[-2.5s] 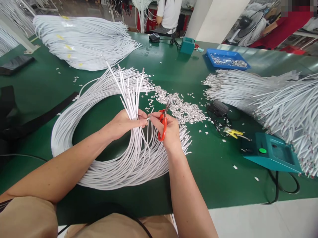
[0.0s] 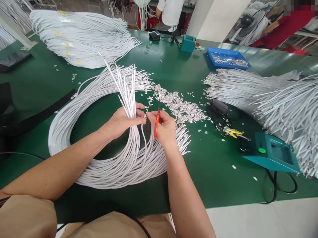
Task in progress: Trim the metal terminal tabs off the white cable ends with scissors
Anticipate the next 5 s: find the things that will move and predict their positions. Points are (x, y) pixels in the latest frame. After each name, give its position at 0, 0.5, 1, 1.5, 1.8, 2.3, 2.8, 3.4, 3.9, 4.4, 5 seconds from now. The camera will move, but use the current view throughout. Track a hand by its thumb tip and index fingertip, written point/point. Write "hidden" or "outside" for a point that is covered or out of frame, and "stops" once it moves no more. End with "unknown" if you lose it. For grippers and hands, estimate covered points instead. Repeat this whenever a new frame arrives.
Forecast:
red-handled scissors: (158, 118) (151, 122) (152, 122) (165, 118) (163, 118) (158, 119) (154, 119) (143, 131) (160, 117) (153, 122) (152, 122)
bunch of white cables: (131, 111) (129, 111) (130, 111) (134, 113) (133, 113) (134, 113) (133, 114) (123, 103) (129, 111) stops
left hand: (147, 120)/(144, 109) (146, 118)/(142, 108) (144, 117)/(143, 111) (148, 122)/(141, 118) (147, 123)/(140, 117) (148, 121)/(143, 116) (148, 124)/(144, 117) (139, 107)/(131, 106) (145, 119)/(135, 114) (145, 116)/(136, 110) (145, 119)/(137, 112)
right hand: (148, 115)/(149, 119) (150, 122)/(154, 129) (151, 122)/(156, 129) (151, 116)/(147, 114) (150, 117)/(150, 117) (147, 114)/(147, 117) (147, 114)/(149, 119) (132, 128)/(138, 133) (146, 113)/(146, 114) (148, 120)/(151, 126) (150, 122)/(155, 129)

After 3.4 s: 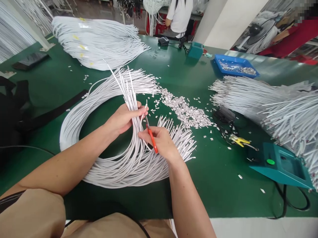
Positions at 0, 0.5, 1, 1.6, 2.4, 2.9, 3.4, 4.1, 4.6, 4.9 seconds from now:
red-handled scissors: (151, 134) (168, 122) (159, 126) (159, 126) (170, 123) (167, 122) (167, 122) (206, 125) (159, 125) (160, 124)
bunch of white cables: (133, 106) (138, 114) (136, 112) (137, 113) (138, 114) (139, 116) (138, 115) (141, 112) (145, 118) (137, 110)
left hand: (148, 111)/(140, 109) (153, 123)/(143, 117) (153, 119)/(144, 114) (153, 122)/(145, 115) (152, 120)/(144, 118) (153, 125)/(144, 118) (153, 123)/(144, 116) (152, 118)/(153, 113) (154, 129)/(157, 113) (151, 115)/(144, 113)
right hand: (140, 131)/(144, 136) (154, 117)/(154, 118) (155, 124)/(158, 130) (156, 125)/(160, 133) (158, 121)/(158, 123) (156, 119)/(156, 122) (156, 118)/(157, 123) (199, 113)/(198, 111) (153, 119)/(154, 124) (149, 122)/(149, 124)

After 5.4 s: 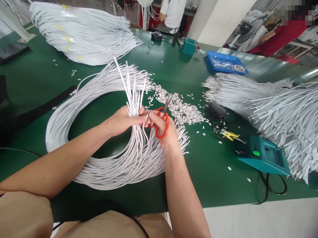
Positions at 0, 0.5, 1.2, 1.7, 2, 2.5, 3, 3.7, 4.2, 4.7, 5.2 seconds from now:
red-handled scissors: (163, 116) (155, 121) (152, 122) (163, 118) (162, 119) (164, 118) (165, 118) (161, 118) (162, 122) (162, 119) (153, 123)
bunch of white cables: (134, 111) (131, 110) (131, 110) (133, 112) (133, 112) (134, 112) (134, 112) (136, 112) (128, 107) (131, 110) (131, 110)
left hand: (149, 119)/(140, 117) (148, 117)/(138, 112) (147, 118)/(139, 113) (148, 119)/(139, 115) (149, 121)/(139, 115) (149, 121)/(141, 116) (148, 121)/(144, 116) (148, 118)/(147, 115) (145, 112)/(135, 110) (146, 117)/(136, 113) (147, 116)/(137, 113)
right hand: (150, 113)/(149, 119) (150, 120)/(153, 125) (153, 122)/(155, 129) (151, 115)/(149, 114) (149, 117)/(149, 117) (151, 116)/(150, 115) (154, 111)/(152, 116) (148, 114)/(148, 118) (149, 117)/(149, 122) (151, 114)/(149, 115) (150, 123)/(155, 130)

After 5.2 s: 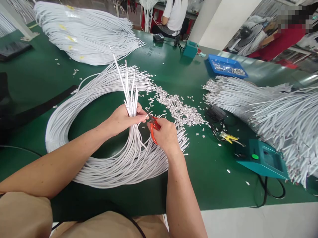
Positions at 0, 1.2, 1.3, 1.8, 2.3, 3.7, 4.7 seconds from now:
red-handled scissors: (154, 124) (164, 120) (164, 119) (164, 119) (165, 118) (166, 118) (152, 122)
right hand: (150, 124)/(155, 131) (153, 116)/(151, 116) (151, 117)/(150, 117) (151, 116)/(150, 115) (153, 112)/(151, 118) (155, 112)/(153, 119) (153, 123)/(153, 129)

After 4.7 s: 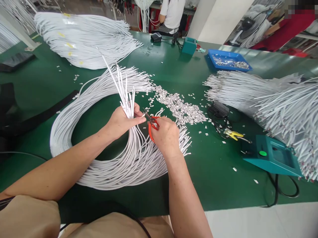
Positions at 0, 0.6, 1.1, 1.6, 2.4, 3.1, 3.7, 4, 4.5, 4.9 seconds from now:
red-handled scissors: (152, 122) (152, 123) (164, 118) (163, 118) (178, 118) (154, 123) (164, 118) (163, 118) (161, 119) (159, 122)
left hand: (146, 119)/(138, 113) (145, 117)/(139, 114) (147, 119)/(140, 116) (146, 121)/(141, 117) (146, 118)/(147, 111) (143, 111)/(143, 105) (147, 119)/(147, 109) (147, 119)/(150, 105) (147, 122)/(150, 110) (146, 119)/(148, 107)
right hand: (153, 124)/(153, 129) (150, 123)/(154, 131) (151, 116)/(150, 115) (150, 115)/(149, 115) (168, 110)/(167, 113) (145, 119)/(144, 121) (153, 113)/(151, 115) (152, 114)/(149, 113) (150, 116)/(149, 117) (154, 119)/(153, 121)

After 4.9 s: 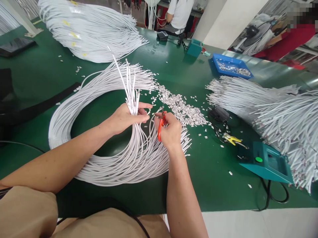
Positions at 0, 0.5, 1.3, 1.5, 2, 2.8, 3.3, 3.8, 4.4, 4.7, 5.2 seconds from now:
red-handled scissors: (162, 122) (156, 120) (155, 122) (155, 122) (154, 122) (164, 120) (166, 119) (163, 122) (156, 121) (164, 118) (156, 121)
left hand: (149, 118)/(152, 106) (149, 116)/(151, 105) (150, 119)/(147, 113) (150, 119)/(148, 113) (147, 115)/(148, 114) (150, 119)/(146, 116) (151, 120)/(149, 112) (151, 122)/(150, 109) (148, 111)/(139, 110) (150, 117)/(142, 114) (150, 116)/(141, 111)
right hand: (157, 118)/(155, 120) (158, 119)/(157, 125) (151, 121)/(153, 125) (151, 121)/(154, 126) (149, 121)/(154, 126) (154, 116)/(155, 120) (158, 112)/(156, 115) (158, 113)/(156, 114) (146, 118)/(146, 122) (154, 112)/(151, 119) (152, 120)/(153, 124)

